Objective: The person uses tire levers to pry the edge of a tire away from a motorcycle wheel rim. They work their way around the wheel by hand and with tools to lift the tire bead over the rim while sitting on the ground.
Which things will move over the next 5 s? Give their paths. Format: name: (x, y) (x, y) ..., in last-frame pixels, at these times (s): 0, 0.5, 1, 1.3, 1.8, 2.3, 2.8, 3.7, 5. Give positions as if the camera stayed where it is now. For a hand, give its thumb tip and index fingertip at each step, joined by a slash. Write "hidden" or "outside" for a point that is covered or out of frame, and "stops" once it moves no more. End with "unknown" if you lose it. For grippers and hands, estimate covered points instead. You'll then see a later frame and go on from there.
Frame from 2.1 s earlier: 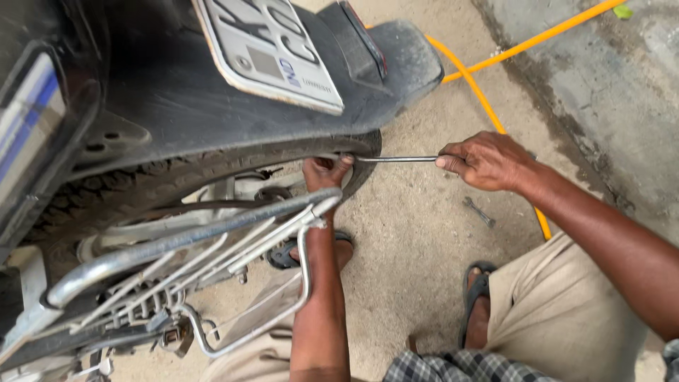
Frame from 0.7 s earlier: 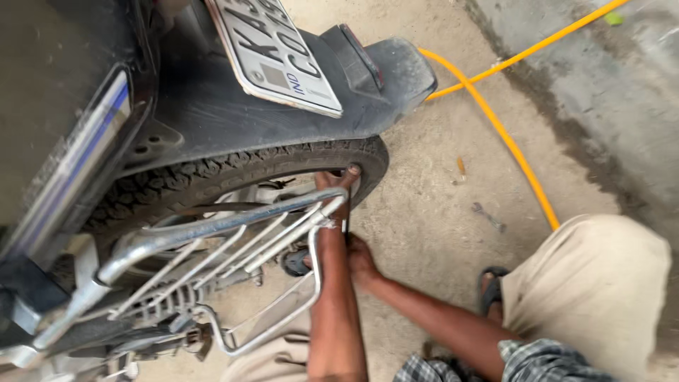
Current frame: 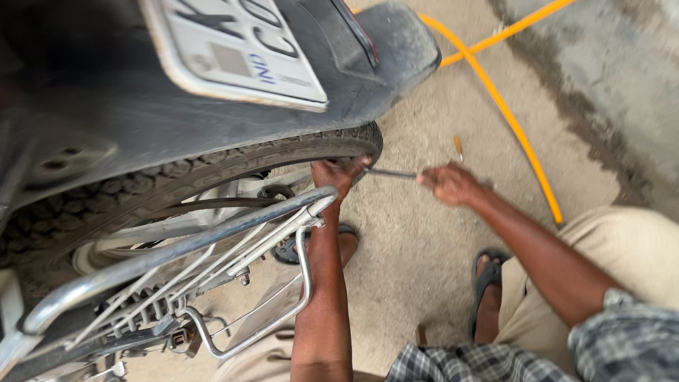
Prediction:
shiny steel tire lever: (412, 176) (403, 170) (364, 210) (405, 216) (404, 188) (362, 235) (387, 281) (405, 206) (404, 202)
motorcycle wheel with black tire: (196, 212) (203, 210) (201, 218) (197, 220) (219, 229) (216, 225) (207, 228) (188, 231) (223, 216)
left hand: (371, 160)/(344, 138) (362, 154)/(337, 140) (358, 161)/(322, 150) (357, 185)/(323, 177) (374, 179)/(349, 179) (377, 170)/(349, 152) (382, 171)/(335, 154) (320, 199)/(258, 203) (334, 225)/(332, 217)
right hand: (414, 179)/(425, 185) (410, 174)/(410, 179) (349, 226)/(354, 229) (406, 221)/(410, 212) (400, 189)/(409, 195) (358, 238)/(357, 254) (378, 260)/(378, 283) (391, 217)/(394, 171) (395, 220)/(391, 179)

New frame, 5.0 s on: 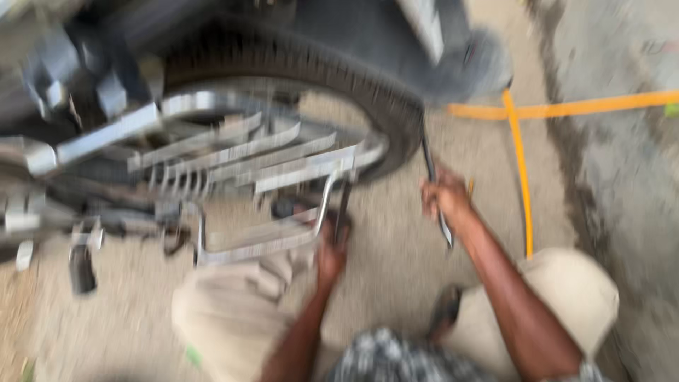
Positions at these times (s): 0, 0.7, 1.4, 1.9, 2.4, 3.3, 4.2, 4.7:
shiny steel tire lever: (433, 178) (600, 147) (496, 183) (440, 221) (443, 202) (481, 123) (412, 189) (458, 154)
dark flat tire lever: (342, 210) (451, 196) (521, 153) stops
motorcycle wheel with black tire: (271, 122) (271, 122) (256, 149) (245, 142) (239, 148) (252, 134) (248, 137) (249, 139)
left hand: (360, 183)/(356, 179) (446, 217)/(443, 218) (394, 172)/(361, 163) (372, 161)/(360, 156) (383, 171)/(347, 153) (382, 114)/(365, 115) (375, 148)/(361, 136) (398, 143)/(379, 142)
right hand: (422, 190)/(426, 157) (589, 145)/(609, 122) (486, 180)/(491, 165) (445, 230)/(443, 229) (445, 205)/(450, 201) (471, 123)/(482, 128) (407, 193)/(410, 194) (455, 151)/(459, 159)

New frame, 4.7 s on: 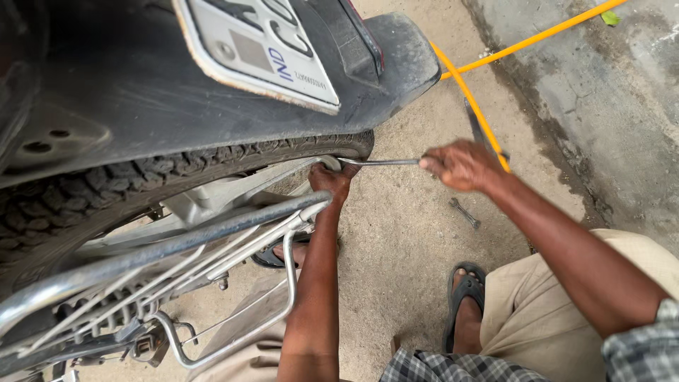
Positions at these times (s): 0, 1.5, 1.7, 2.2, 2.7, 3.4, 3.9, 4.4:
shiny steel tire lever: (420, 161) (408, 183) (419, 147) (382, 200) (390, 189) (424, 176) (426, 149) (401, 221)
motorcycle wheel with black tire: (186, 218) (176, 229) (172, 225) (185, 217) (179, 215) (185, 207) (183, 206) (180, 221)
left hand: (358, 161)/(338, 164) (326, 161)/(313, 137) (346, 154)/(327, 148) (333, 153)/(327, 144) (330, 163)/(316, 157) (359, 156)/(344, 160) (359, 148)/(341, 150) (349, 160)/(319, 139)
right hand: (416, 161)/(424, 164) (406, 190)/(408, 185) (405, 152)/(420, 157) (382, 204)/(386, 216) (389, 203)/(397, 199) (422, 181)/(431, 184) (412, 155)/(424, 156) (394, 220)/(402, 234)

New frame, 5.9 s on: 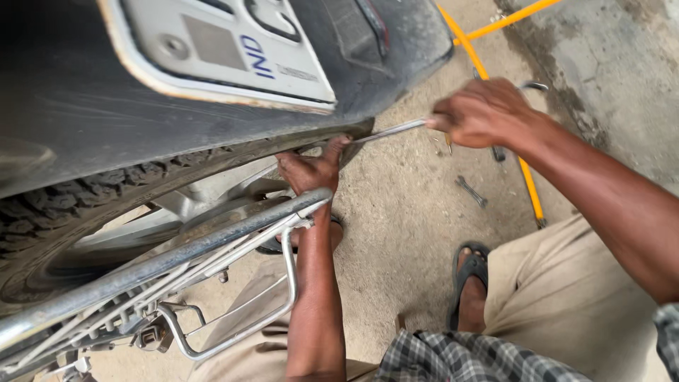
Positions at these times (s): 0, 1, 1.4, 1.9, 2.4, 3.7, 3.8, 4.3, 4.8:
shiny steel tire lever: (437, 119) (358, 221) (420, 215) (433, 135) (403, 181) (444, 172) (448, 165) (409, 163) (354, 223)
motorcycle wheel with black tire: (180, 212) (173, 225) (171, 214) (177, 216) (162, 220) (165, 216) (168, 213) (161, 214) (161, 209)
left hand: (347, 141)/(292, 131) (365, 180)/(318, 163) (342, 153)/(307, 145) (344, 139)/(324, 135) (340, 136)/(327, 127) (306, 136)/(282, 135) (319, 133)/(299, 130) (319, 125)/(304, 118) (326, 185)/(304, 169)
right hand: (428, 129)/(436, 127) (358, 230)/(360, 236) (422, 222)/(423, 214) (424, 142)/(437, 151) (396, 175)/(403, 176) (440, 166)/(443, 161) (438, 157)/(447, 159) (409, 150)/(408, 149) (356, 239)/(362, 242)

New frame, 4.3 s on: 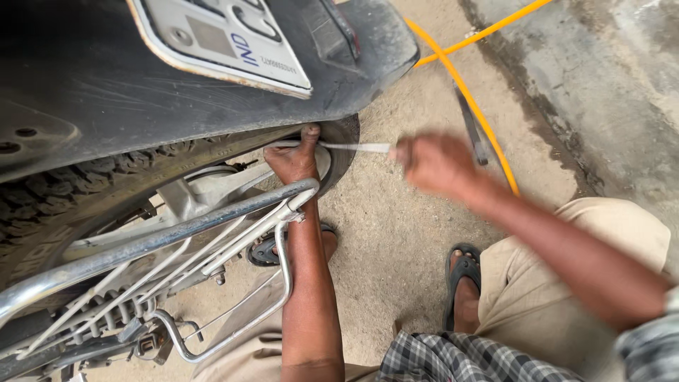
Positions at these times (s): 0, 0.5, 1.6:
shiny steel tire lever: (397, 150) (352, 222) (462, 135)
motorcycle wheel with black tire: (175, 207) (172, 208) (192, 215)
left hand: (318, 126)/(304, 121) (325, 185)/(304, 172) (286, 164)/(302, 163)
right hand: (399, 147)/(399, 148) (354, 242)/(360, 245) (360, 97)/(353, 92)

